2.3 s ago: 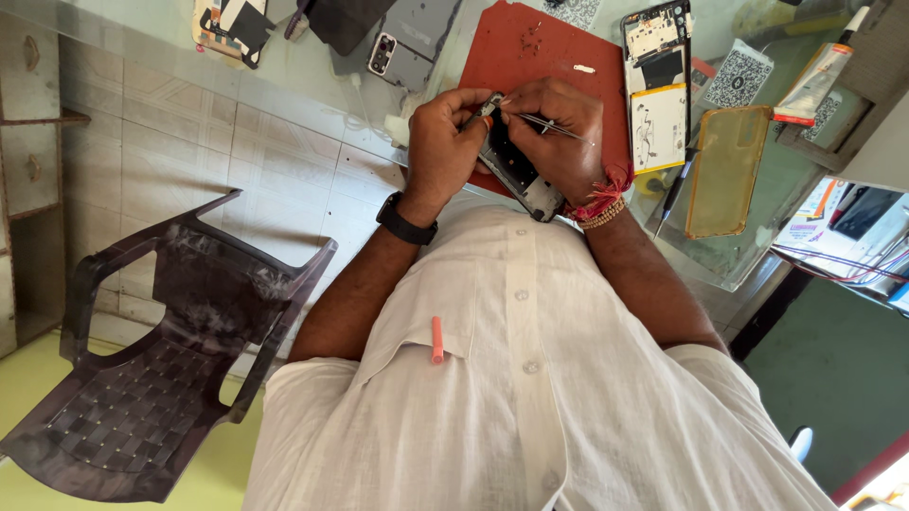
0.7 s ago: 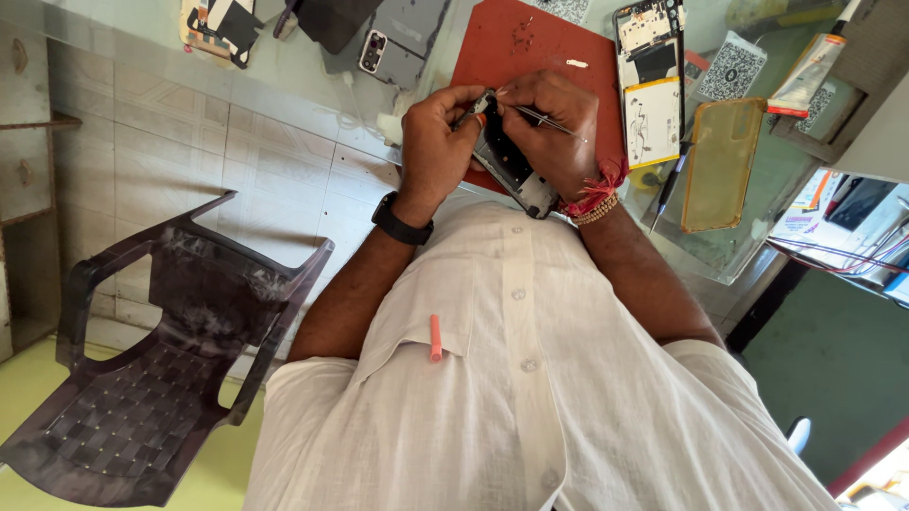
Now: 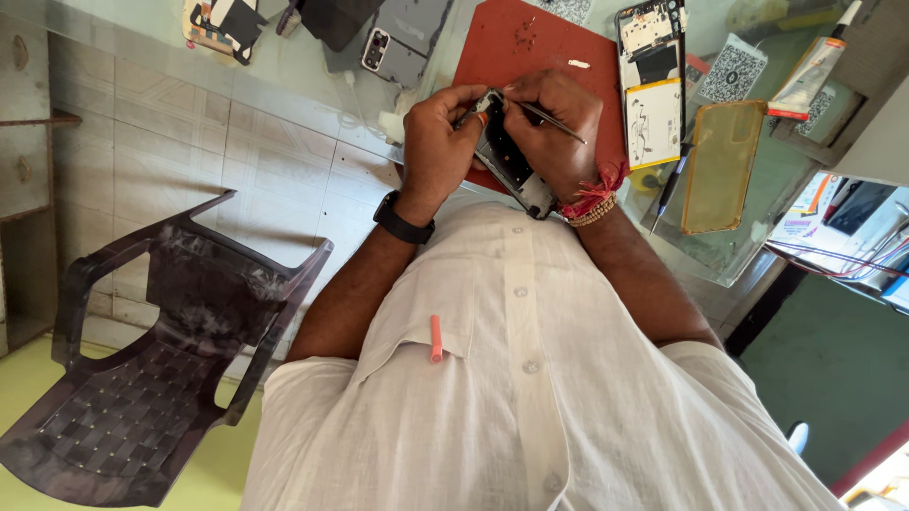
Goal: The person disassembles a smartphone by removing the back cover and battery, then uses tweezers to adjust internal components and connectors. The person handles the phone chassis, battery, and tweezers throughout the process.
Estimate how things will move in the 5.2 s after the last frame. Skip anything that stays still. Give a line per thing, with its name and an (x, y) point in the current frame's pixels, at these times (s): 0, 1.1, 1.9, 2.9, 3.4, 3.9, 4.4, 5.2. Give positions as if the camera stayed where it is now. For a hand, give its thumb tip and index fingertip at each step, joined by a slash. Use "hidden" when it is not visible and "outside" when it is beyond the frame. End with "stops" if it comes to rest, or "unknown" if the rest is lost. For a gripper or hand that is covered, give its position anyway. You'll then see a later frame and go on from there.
metal tweezers: (548, 119) (539, 137) (537, 138) (538, 141) (537, 140) (538, 140) (533, 143) (532, 148)
right hand: (514, 99)/(515, 93) (515, 113)/(516, 106) (512, 111)/(515, 106) (510, 117)/(513, 111) stops

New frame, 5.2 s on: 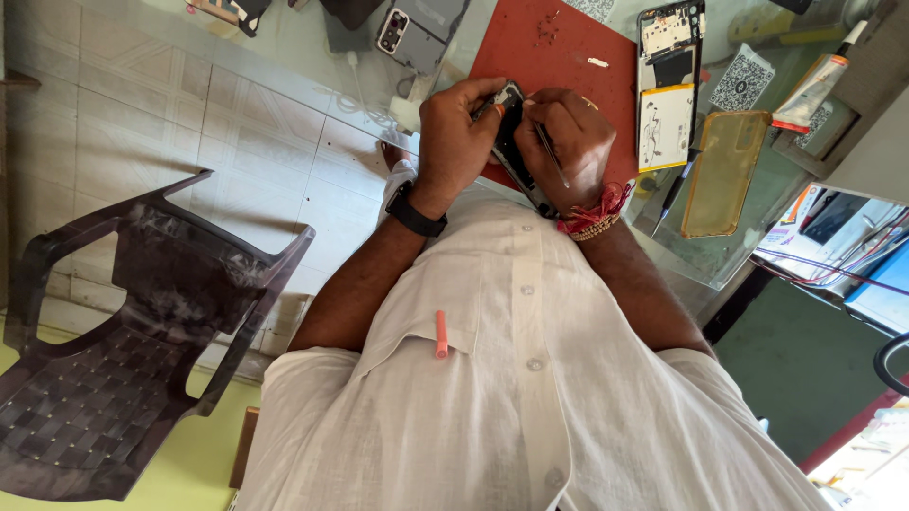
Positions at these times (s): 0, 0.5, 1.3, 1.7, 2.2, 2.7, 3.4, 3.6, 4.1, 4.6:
gray smartphone chassis: (521, 150) (523, 151) (540, 150) (549, 113) (564, 101) (557, 129) (570, 134) stops
metal tweezers: (550, 148) (558, 144) (581, 145) (623, 140) (644, 162) (566, 174) (557, 181) stops
left hand: (497, 105)/(503, 80) (497, 108)/(502, 81) (518, 110)/(517, 74) (499, 118)/(482, 50) (497, 124)/(493, 91) (498, 137)/(497, 116) (505, 141)/(514, 127) stops
right hand: (527, 116)/(533, 112) (536, 119)/(542, 113) (553, 126)/(557, 89) (605, 107)/(620, 79) (655, 115)/(665, 81) (542, 147)/(555, 131) (531, 156)/(540, 152) stops

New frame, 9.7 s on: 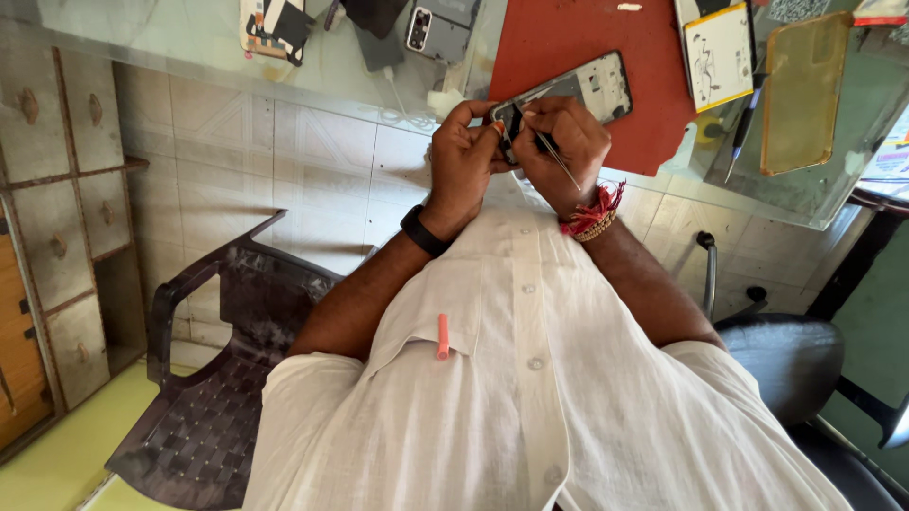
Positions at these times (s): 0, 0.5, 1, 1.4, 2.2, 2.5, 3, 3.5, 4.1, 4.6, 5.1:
metal tweezers: (551, 149) (571, 140) (562, 146) (561, 144) (569, 136) (580, 135) (578, 143) (611, 110) (591, 112) (586, 115) (670, 73)
left hand: (497, 125)/(502, 110) (504, 124)/(504, 111) (510, 118)/(517, 94) (510, 118)/(516, 97) (508, 121)/(516, 98) (509, 120)/(517, 97) (519, 119)/(516, 105) (516, 120)/(511, 108) (516, 113)/(524, 94) (516, 112)/(523, 93) (514, 108)/(521, 86)
right hand: (528, 123)/(535, 121) (549, 113)/(557, 112) (537, 125)/(541, 122) (537, 123)/(541, 120) (543, 119)/(548, 115) (553, 111)/(558, 109) (550, 116)/(558, 114) (588, 92)/(596, 81) (552, 98)/(560, 92) (546, 101)/(554, 95) (629, 54)/(632, 55)

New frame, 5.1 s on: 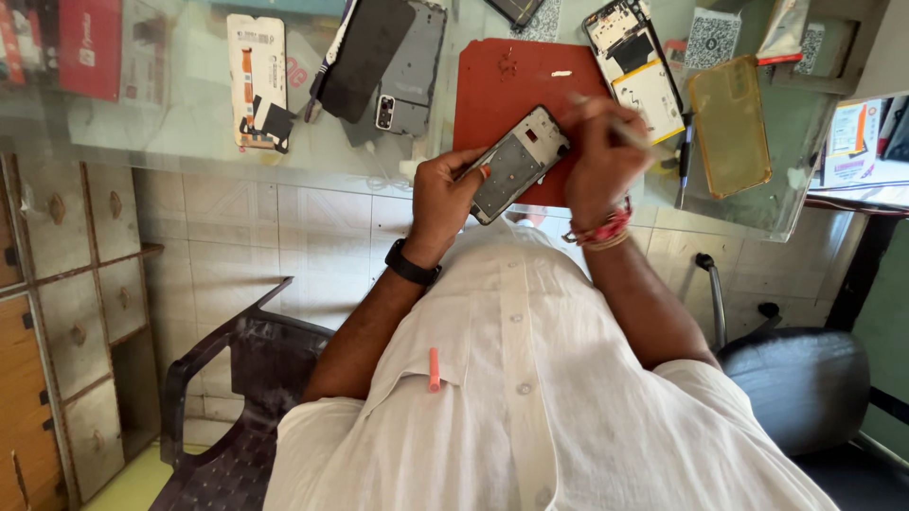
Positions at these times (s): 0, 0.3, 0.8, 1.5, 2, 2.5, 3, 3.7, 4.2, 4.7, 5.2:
metal tweezers: (614, 126) (548, 176) (540, 179) (538, 177) (544, 165) (551, 163) (562, 152) (556, 164) (558, 166) (562, 155) (563, 152)
right hand: (575, 115)/(578, 116) (529, 160)/(533, 150) (513, 167)/(519, 164) (514, 166)/(519, 165) (523, 159)/(526, 154) (527, 155)/(528, 149) (529, 149)/(534, 145) (524, 158)/(527, 153) (524, 159)/(528, 154) (531, 153)/(532, 147) (529, 147)/(536, 144)

